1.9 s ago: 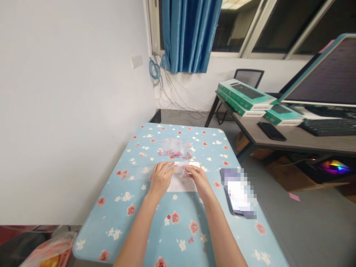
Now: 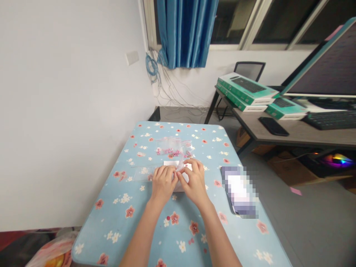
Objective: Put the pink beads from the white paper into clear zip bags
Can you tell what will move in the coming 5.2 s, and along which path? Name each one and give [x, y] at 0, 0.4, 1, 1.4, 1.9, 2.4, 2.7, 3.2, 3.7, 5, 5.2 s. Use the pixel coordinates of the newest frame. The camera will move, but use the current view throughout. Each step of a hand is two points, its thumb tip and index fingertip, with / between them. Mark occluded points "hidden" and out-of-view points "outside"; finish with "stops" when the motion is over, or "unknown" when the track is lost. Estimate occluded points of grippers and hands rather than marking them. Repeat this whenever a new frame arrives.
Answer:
small clear zip bag: [179, 171] [176, 174] [176, 177] [176, 178] [175, 179] [174, 178] [174, 177] [177, 173] [179, 170] [182, 173] [182, 173]
bunch of pink beads: hidden hidden hidden hidden hidden hidden hidden [187, 170] [186, 173] [184, 179] [184, 179]
left hand: [175, 172]/[177, 173] [171, 171]/[173, 173] [180, 184]/[182, 165] [180, 185]/[181, 167] [179, 181]/[177, 168] [177, 178]/[176, 167] [177, 178]/[175, 168] [172, 176]/[171, 163] [172, 170]/[169, 163] [177, 167]/[178, 169] [176, 167]/[178, 168]
right hand: [180, 172]/[179, 174] [180, 174]/[179, 176] [182, 178]/[181, 180] [180, 180]/[180, 181] [181, 179]/[177, 180] [177, 180]/[173, 174] [176, 181]/[175, 174] [187, 171]/[191, 169] [187, 171]/[190, 166] [186, 167]/[185, 168] [186, 167]/[186, 168]

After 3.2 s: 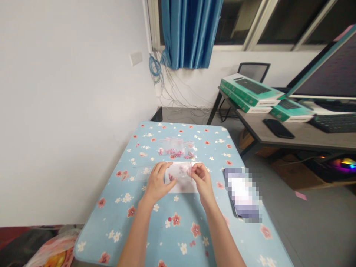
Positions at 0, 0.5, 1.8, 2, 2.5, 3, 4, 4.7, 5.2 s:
small clear zip bag: [179, 174] [181, 171] [185, 174] [185, 174] [176, 174] [171, 172] [149, 174] [141, 174] [141, 174]
bunch of pink beads: [189, 171] [188, 174] [187, 180] [187, 180] [187, 179] [183, 182] [174, 177] [180, 171] [184, 167]
left hand: [174, 177]/[173, 164] [174, 171]/[171, 163] [179, 168]/[180, 170] [178, 168]/[180, 169] [162, 168]/[161, 169] [160, 166]/[159, 168] [137, 170]/[137, 171] [165, 166]/[166, 165] [165, 167]/[166, 166]
right hand: [189, 172]/[193, 170] [189, 172]/[192, 167] [188, 168]/[187, 169] [188, 169]/[188, 169] [190, 165]/[185, 171] [180, 170]/[182, 174] [171, 166]/[174, 173] [182, 165]/[184, 168] [182, 164]/[184, 168]

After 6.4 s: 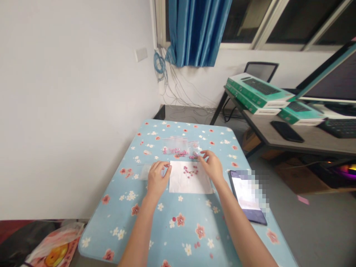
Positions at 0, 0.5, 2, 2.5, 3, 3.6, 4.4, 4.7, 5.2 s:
small clear zip bag: [192, 149] [193, 149] [183, 169] [186, 170] [188, 174] [188, 171] [186, 174] [187, 171] [184, 175]
left hand: [169, 167]/[170, 166] [169, 167]/[170, 166] [175, 168]/[177, 163] [176, 172]/[182, 171] [184, 179]/[187, 172] [184, 177]/[185, 179] [182, 175]/[183, 178] stops
right hand: [199, 156]/[200, 153] [198, 148]/[199, 149] [190, 164]/[191, 167] [189, 168]/[187, 178] [190, 172]/[192, 180] [186, 174]/[186, 180] [185, 176]/[185, 182] [184, 175]/[183, 177] [185, 175]/[184, 179]

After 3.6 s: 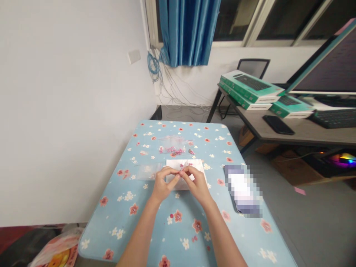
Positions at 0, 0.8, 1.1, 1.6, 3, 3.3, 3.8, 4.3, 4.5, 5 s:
small clear zip bag: [182, 168] [181, 171] [181, 168] [178, 172] [176, 169] [176, 170] [178, 173] [178, 176] [179, 179] [180, 178]
left hand: [180, 175]/[180, 176] [178, 173]/[179, 175] [177, 171]/[177, 173] [176, 171]/[176, 175] [178, 172]/[178, 174] [180, 175]/[179, 177] [177, 173]/[178, 176] [181, 180]/[178, 167] [191, 193]/[182, 164] [187, 186]/[182, 168]
right hand: [181, 172]/[181, 177] [180, 173]/[181, 179] [179, 172]/[179, 174] [180, 172]/[179, 176] [181, 172]/[177, 169] [180, 173]/[179, 174] [182, 173]/[180, 174] [188, 174]/[185, 176] [188, 176]/[185, 179] [189, 174]/[186, 177]

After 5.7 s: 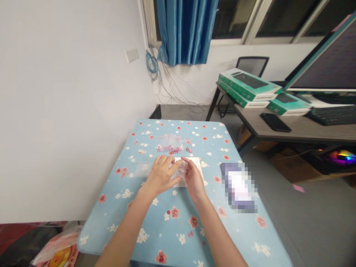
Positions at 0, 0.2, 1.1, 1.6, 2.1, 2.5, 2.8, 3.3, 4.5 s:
small clear zip bag: [179, 171] [184, 170] [186, 174] [159, 166] [155, 167] [156, 169] [156, 169] [149, 170] [159, 163]
left hand: [180, 174]/[182, 162] [179, 172]/[185, 164] [183, 170]/[188, 168] [160, 173]/[164, 158] [157, 175]/[157, 158] [159, 174]/[159, 161] [160, 175]/[157, 160] [151, 180]/[152, 158] [162, 173]/[165, 157]
right hand: [189, 161]/[182, 158] [187, 162]/[183, 162] [185, 164]/[188, 166] [190, 163]/[193, 174] [193, 163]/[195, 173] [198, 159]/[197, 172] [198, 157]/[199, 170] [197, 158]/[197, 170] [184, 162]/[188, 173]

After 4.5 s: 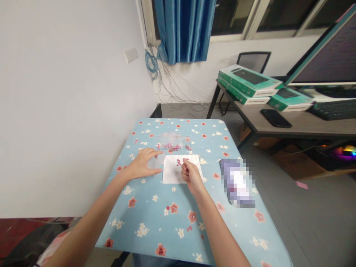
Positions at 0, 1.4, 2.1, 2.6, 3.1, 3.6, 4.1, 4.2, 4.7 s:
small clear zip bag: [158, 160] [179, 166] [177, 165] [180, 166] [176, 161] [181, 162] [183, 164] [183, 164] [181, 166]
left hand: [162, 170]/[164, 154] [174, 166]/[176, 166] [176, 171]/[180, 172] [166, 162]/[168, 163] [166, 154]/[165, 160] [170, 154]/[170, 158] [174, 157]/[172, 163] [174, 157]/[171, 163] [172, 157]/[174, 159]
right hand: [183, 159]/[186, 170] [183, 162]/[190, 170] [184, 166]/[189, 171] [188, 166]/[194, 171] [184, 165]/[189, 171] [187, 160]/[187, 170] [189, 161]/[190, 169] [189, 161]/[189, 169] [186, 163]/[186, 170]

